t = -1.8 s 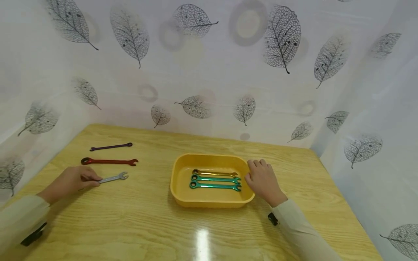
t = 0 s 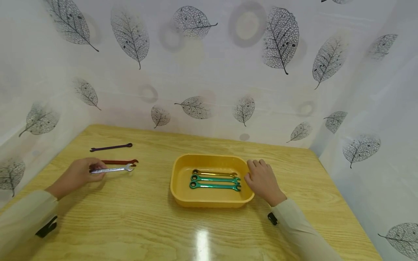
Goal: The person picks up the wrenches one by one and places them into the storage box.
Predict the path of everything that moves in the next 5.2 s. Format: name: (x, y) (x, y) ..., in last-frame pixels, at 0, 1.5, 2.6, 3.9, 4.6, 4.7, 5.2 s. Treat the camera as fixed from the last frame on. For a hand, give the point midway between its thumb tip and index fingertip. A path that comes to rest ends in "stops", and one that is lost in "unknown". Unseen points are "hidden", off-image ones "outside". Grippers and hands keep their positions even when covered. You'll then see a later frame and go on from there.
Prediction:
silver open-end wrench: (112, 170) (156, 153) (182, 151) (208, 164) (219, 172) (220, 172) (222, 175)
left hand: (104, 174) (149, 158) (175, 156) (205, 169) (215, 175) (216, 175) (218, 177)

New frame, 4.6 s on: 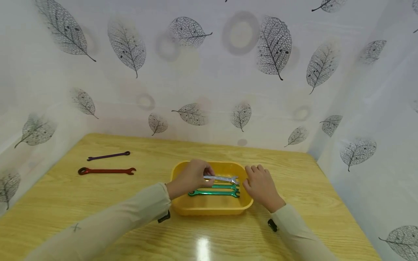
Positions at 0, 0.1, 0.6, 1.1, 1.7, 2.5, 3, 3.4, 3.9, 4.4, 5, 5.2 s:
silver open-end wrench: (217, 178) (217, 178) (220, 181) (221, 183) (225, 186) (228, 190) (226, 193) (223, 197) stops
left hand: (213, 181) (214, 181) (216, 183) (216, 186) (216, 184) (220, 190) (221, 193) (219, 199) (220, 199) (221, 198) (219, 198) (216, 196)

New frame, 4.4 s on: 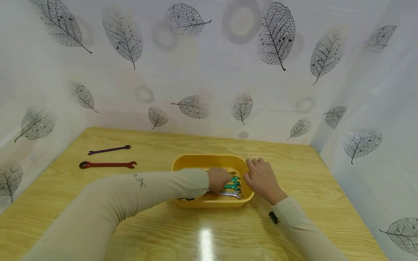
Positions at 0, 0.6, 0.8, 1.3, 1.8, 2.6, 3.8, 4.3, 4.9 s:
left hand: (221, 191) (219, 192) (216, 190) (216, 185) (209, 170) (176, 149) (119, 157) (116, 162) (118, 166)

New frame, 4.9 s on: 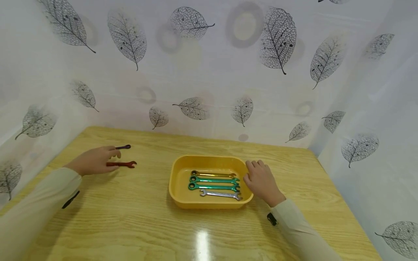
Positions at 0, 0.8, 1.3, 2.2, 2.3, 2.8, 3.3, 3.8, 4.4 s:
left hand: (118, 166) (115, 169) (113, 168) (111, 169) (109, 169) (108, 170) stops

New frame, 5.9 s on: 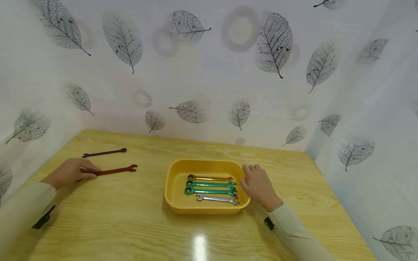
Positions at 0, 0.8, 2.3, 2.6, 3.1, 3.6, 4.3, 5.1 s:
red combination wrench: (109, 172) (109, 171) (114, 168) (114, 166) (120, 162) (130, 157) (150, 156) (180, 159)
left hand: (99, 175) (101, 175) (103, 172) (105, 171) (109, 168) (120, 162) (140, 161) (171, 163)

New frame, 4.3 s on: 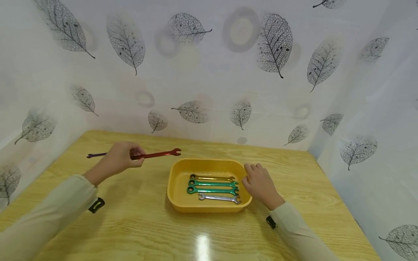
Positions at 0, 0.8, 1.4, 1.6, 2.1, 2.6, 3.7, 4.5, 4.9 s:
red combination wrench: (152, 155) (182, 158) (199, 166) (204, 167) (213, 172) (217, 179) (219, 193) (218, 197) (217, 199)
left hand: (143, 160) (173, 162) (190, 170) (195, 171) (203, 174) (208, 180) (211, 193) (211, 201) (210, 202)

